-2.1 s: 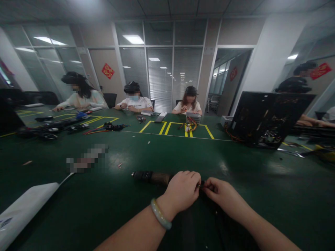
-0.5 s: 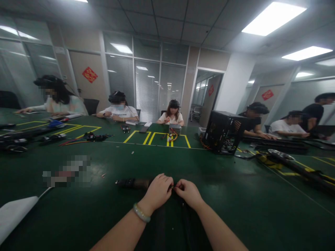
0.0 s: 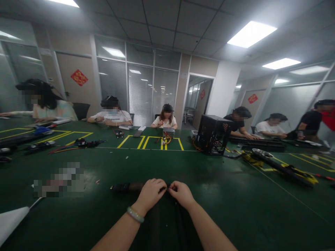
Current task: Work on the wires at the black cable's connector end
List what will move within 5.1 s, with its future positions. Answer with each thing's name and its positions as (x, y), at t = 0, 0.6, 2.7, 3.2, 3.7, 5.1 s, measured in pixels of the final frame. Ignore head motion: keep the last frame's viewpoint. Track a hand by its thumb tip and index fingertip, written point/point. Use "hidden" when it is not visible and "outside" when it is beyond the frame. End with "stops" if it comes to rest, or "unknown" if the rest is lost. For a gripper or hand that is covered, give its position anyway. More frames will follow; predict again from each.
black cable with long connector end: (141, 187) (135, 211) hidden hidden (208, 216) (136, 195)
left hand: (164, 190)/(166, 189) (165, 212)/(169, 213) (145, 249)/(152, 230) (144, 249)/(152, 231) (143, 247)/(146, 215) (159, 195)/(164, 184)
right hand: (170, 190)/(170, 191) (173, 211)/(172, 214) unknown

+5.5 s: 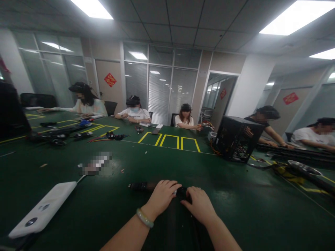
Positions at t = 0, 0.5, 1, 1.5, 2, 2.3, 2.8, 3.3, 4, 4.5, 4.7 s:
black cable with long connector end: (154, 187) (154, 187) (154, 186) (156, 190) (156, 190) (154, 189) (155, 188) (156, 190) (152, 193) stops
left hand: (175, 194)/(182, 185) (176, 196)/(183, 185) (177, 196)/(183, 187) (180, 197)/(183, 191) (179, 197)/(182, 193) (177, 196)/(181, 193) (179, 196)/(180, 193) (180, 199)/(180, 197) (177, 199)/(179, 197) (178, 202)/(179, 199) (179, 201)/(179, 199)
right hand: (185, 201)/(188, 198) (186, 209)/(182, 201) (190, 189)/(190, 192) (188, 196)/(188, 198) (190, 198)/(188, 199) (187, 195)/(185, 196) (186, 197)/(184, 197) (184, 199)/(182, 200) (181, 198)/(181, 200) (182, 201)/(181, 204) (182, 200)/(181, 203)

